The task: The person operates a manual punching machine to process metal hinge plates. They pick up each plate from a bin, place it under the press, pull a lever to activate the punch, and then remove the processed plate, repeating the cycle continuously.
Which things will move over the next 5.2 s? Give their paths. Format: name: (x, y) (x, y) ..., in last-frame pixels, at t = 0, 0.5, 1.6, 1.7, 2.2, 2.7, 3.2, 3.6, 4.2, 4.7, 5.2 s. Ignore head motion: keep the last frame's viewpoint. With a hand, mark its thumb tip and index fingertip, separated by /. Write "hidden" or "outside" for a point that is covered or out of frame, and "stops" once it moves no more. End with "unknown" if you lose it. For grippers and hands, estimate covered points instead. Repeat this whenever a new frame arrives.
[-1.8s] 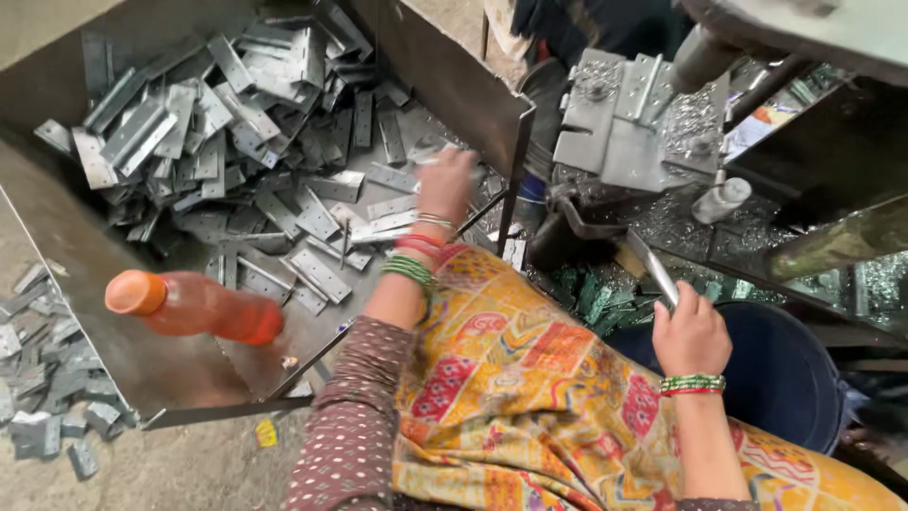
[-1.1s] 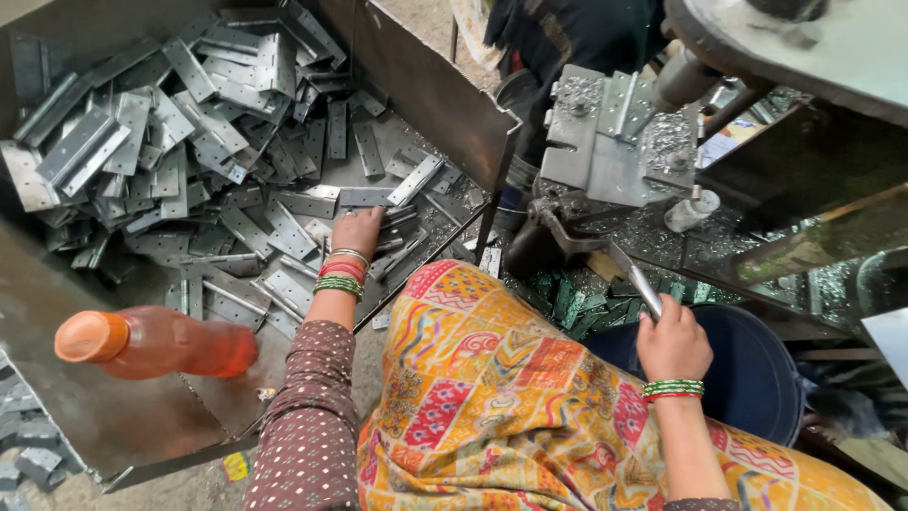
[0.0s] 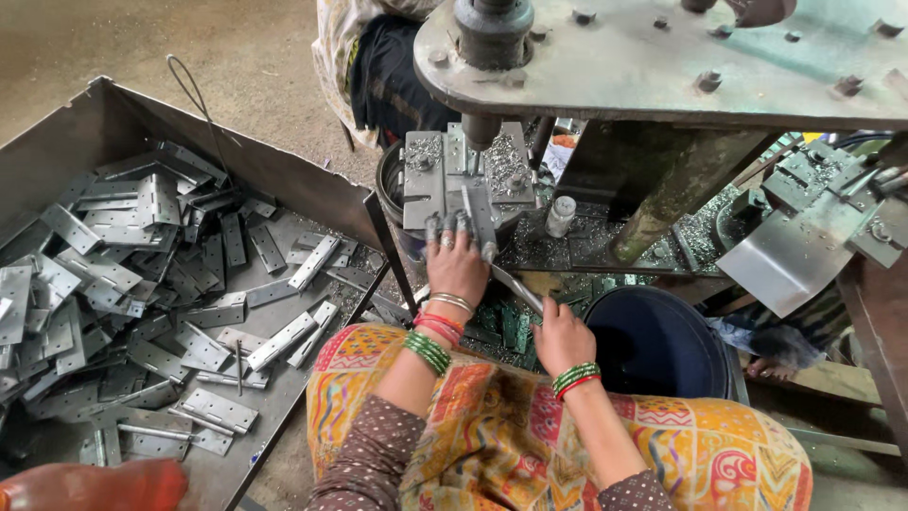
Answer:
bent steel press lever: (508, 280) (505, 283) (512, 288) (506, 279) (509, 288) (506, 300) (514, 284) (514, 281) (506, 282) (509, 291) (503, 300)
steel hinge plate: (474, 213) (466, 194) (463, 183) (462, 165) (467, 164) (464, 157) (498, 243) (458, 201) (468, 196) (465, 191) (461, 185)
left hand: (491, 241)/(468, 230) (474, 230)/(465, 228) (466, 213)/(463, 214) (464, 210)/(464, 213) (465, 204)/(462, 211) (461, 192)/(460, 199) (485, 260)/(482, 250) (462, 227)/(460, 207) (474, 232)/(465, 230) (466, 226)/(459, 216) (466, 229)/(458, 224)
right hand: (534, 327)/(547, 303) (533, 339)/(548, 313) (530, 347)/(552, 312) (529, 339)/(550, 308) (533, 352)/(552, 315) (526, 368)/(548, 323) (538, 317)/(551, 307) (537, 316)/(552, 307) (536, 331)/(552, 318) (532, 345)/(551, 324) (531, 374)/(546, 335)

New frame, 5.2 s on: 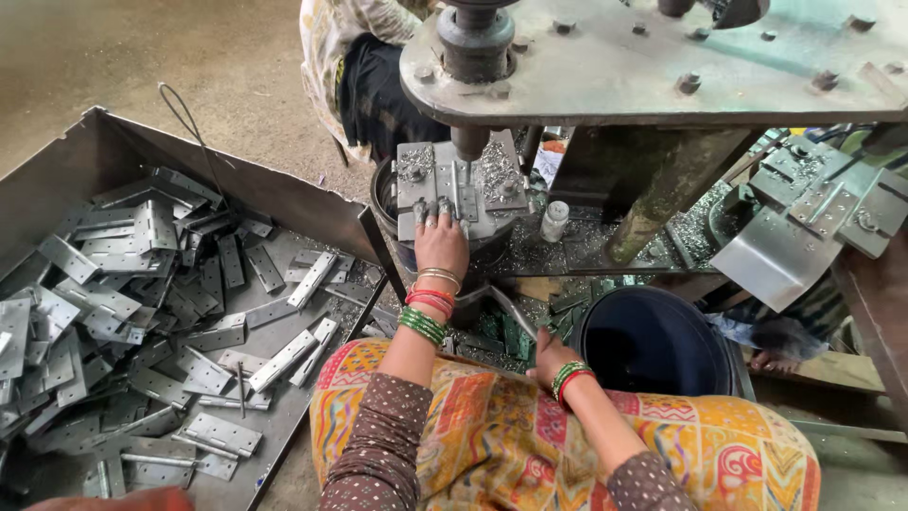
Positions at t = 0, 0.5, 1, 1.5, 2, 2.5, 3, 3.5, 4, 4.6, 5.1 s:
bent steel press lever: (501, 299) (502, 283) (504, 300) (508, 286) (531, 290) (520, 281) (513, 283) (505, 285) (506, 289) (502, 306) (502, 299)
steel hinge plate: (454, 187) (453, 161) (459, 170) (460, 158) (454, 156) (454, 156) (454, 156) (454, 156) (454, 156) (454, 156) hidden
steel hinge plate: (282, 361) (282, 361) (282, 361) (282, 361) (282, 361) (294, 340) (376, 197) (468, 217) (463, 191) (458, 205) (454, 186)
left hand: (461, 231)/(454, 226) (463, 208)/(459, 210) (461, 213)/(458, 214) (457, 196)/(456, 200) (389, 255)/(389, 241) (290, 350)/(292, 341) (381, 234)/(381, 217) (477, 247)/(464, 239) (470, 227)/(460, 222) (460, 236)/(455, 232) (457, 222)/(452, 216)
right hand: (532, 372)/(546, 332) (530, 359)/(549, 309) (528, 374)/(541, 316) (528, 349)/(544, 301) (541, 320)/(550, 296) (542, 313)/(549, 288) (537, 318)/(544, 292) (531, 323)/(538, 296) (527, 351)/(540, 313) (525, 371)/(537, 319) (526, 361)/(541, 316)

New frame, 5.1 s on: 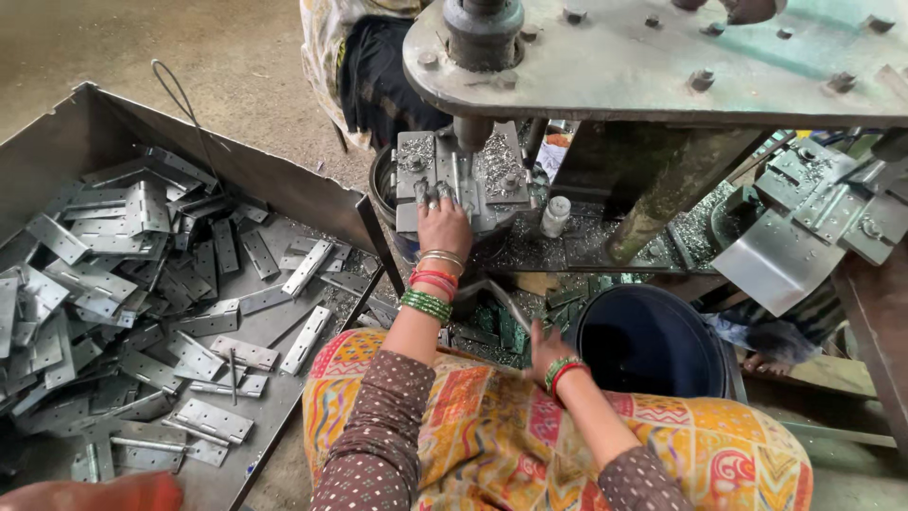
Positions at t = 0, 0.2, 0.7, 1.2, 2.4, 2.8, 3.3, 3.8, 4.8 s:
bent steel press lever: (501, 295) (500, 289) (496, 307) (498, 297) (502, 273) (505, 276) (503, 277) (501, 294) (503, 299)
steel hinge plate: (455, 179) (455, 172) (455, 174) (451, 150) (495, 232) (447, 192) (463, 192) (458, 192) (460, 165)
left hand: (457, 215)/(452, 210) (459, 217)/(454, 214) (457, 212)/(455, 215) (447, 188)/(446, 195) (478, 245)/(477, 240) (460, 214)/(456, 185) (471, 227)/(459, 221) (463, 218)/(453, 214) (466, 197)/(460, 202)
right hand: (524, 359)/(540, 313) (521, 370)/(539, 316) (520, 381)/(537, 322) (522, 360)/(538, 310) (531, 316)/(546, 297) (530, 318)/(545, 300) (530, 321)/(545, 304) (527, 360)/(546, 320) (526, 361)/(543, 314)

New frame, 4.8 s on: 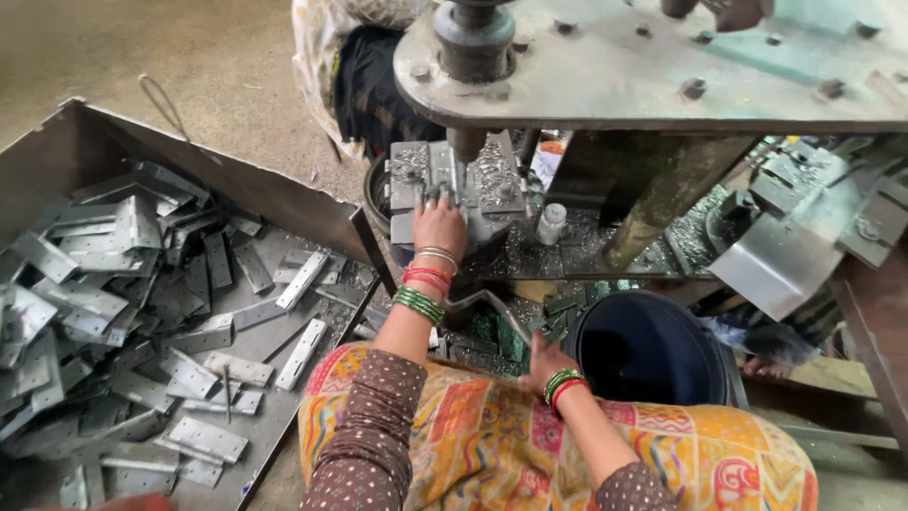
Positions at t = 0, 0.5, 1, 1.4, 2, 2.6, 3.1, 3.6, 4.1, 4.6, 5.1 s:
bent steel press lever: (498, 305) (504, 301) (507, 289) (500, 284) (504, 289) (498, 292) (498, 292) (497, 297) (496, 298) (500, 299) (502, 290)
steel hinge plate: (301, 280) (301, 280) (301, 280) (292, 260) (425, 210) (453, 204) (451, 202) (447, 190) (446, 170) (448, 156) (478, 244)
left hand: (458, 204)/(452, 209) (455, 195)/(452, 198) (325, 234)/(309, 223) (310, 279)/(306, 267) (434, 247)/(433, 228) (461, 233)/(449, 231) (456, 232)/(447, 224) (449, 224)/(446, 222) (454, 213)/(451, 216) (445, 204)/(444, 207) (468, 274)/(461, 263)
right hand: (523, 367)/(539, 320) (529, 364)/(545, 319) (535, 325)/(544, 305) (531, 316)/(536, 298) (530, 327)/(537, 303) (529, 344)/(538, 311) (524, 350)/(541, 323) (523, 361)/(539, 314) (519, 370)/(535, 318) (518, 378)/(533, 320) (526, 328)/(541, 312)

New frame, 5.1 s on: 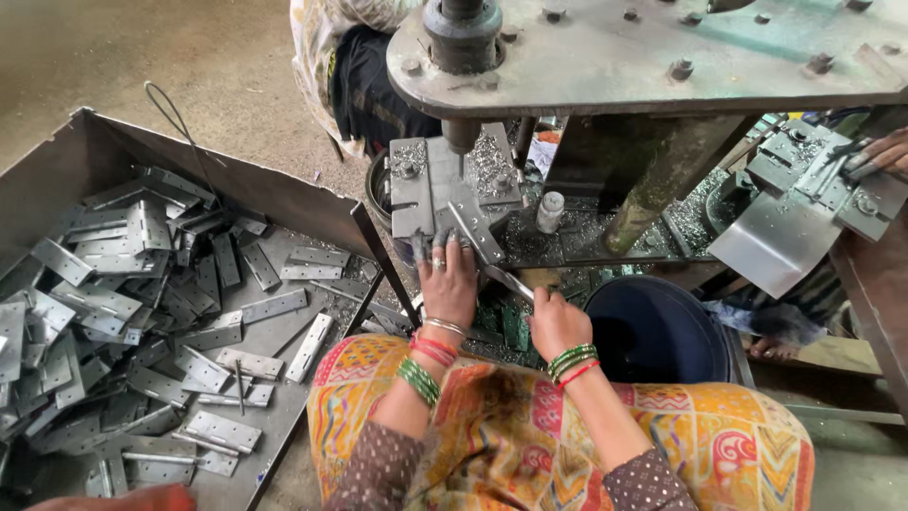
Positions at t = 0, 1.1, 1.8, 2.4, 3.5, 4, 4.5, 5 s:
steel hinge plate: (475, 230) (446, 189) (450, 186) (445, 178) (446, 152) (444, 138) stops
steel hinge plate: hidden hidden hidden hidden hidden hidden (209, 349) (251, 339)
left hand: (467, 260)/(460, 250) (461, 225)/(448, 219) (457, 226)/(447, 221) (453, 212)/(445, 215) (447, 188)/(447, 188) (440, 224)/(434, 216) (246, 352)/(211, 363) (249, 372)/(234, 360)
right hand: (526, 313)/(541, 297) (529, 332)/(543, 310) (523, 352)/(537, 302) (525, 334)/(538, 301) (527, 333)/(543, 291) (535, 328)/(550, 304) (539, 297)/(546, 278) (539, 300)/(546, 281)

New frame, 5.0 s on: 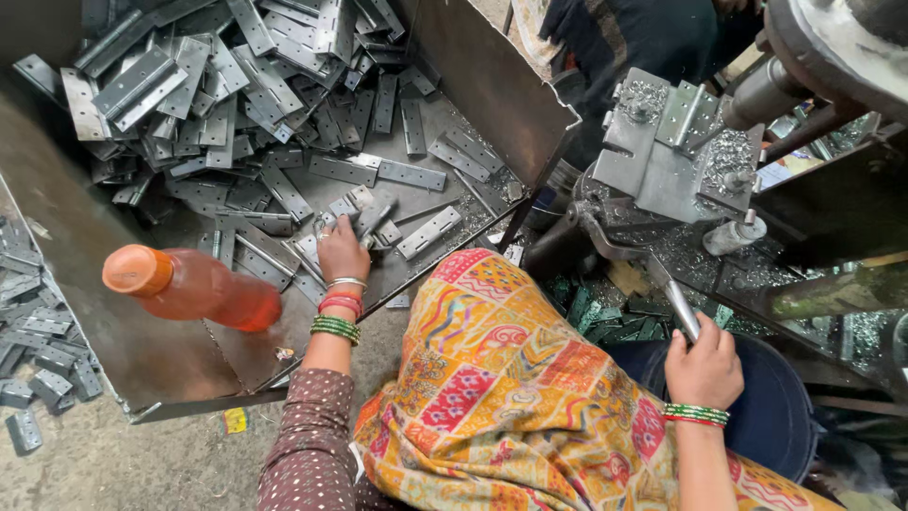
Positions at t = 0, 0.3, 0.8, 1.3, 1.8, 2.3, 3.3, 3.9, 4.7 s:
bent steel press lever: (664, 281) (666, 285) (666, 293) (659, 300) (629, 297) (635, 295) (651, 284) (650, 287) (660, 293)
steel hinge plate: (369, 214) (387, 208) (650, 175) (661, 184) (671, 168) (662, 153) (670, 146) (674, 141) (684, 225)
left hand: (353, 242)/(347, 225) (376, 233)/(382, 222) (645, 237)/(652, 196) (643, 218)/(636, 208) (649, 201)/(640, 194) (656, 185)/(638, 181) (651, 196)/(639, 193) (643, 182)/(635, 184) (650, 251)/(652, 239)
right hand: (678, 333)/(701, 319) (672, 339)/(699, 321) (671, 347)/(698, 327) (663, 348)/(687, 332) (616, 378)/(659, 343) (625, 368)/(666, 336) (643, 351)/(682, 329) (639, 362)/(682, 325) (664, 343)/(690, 337)

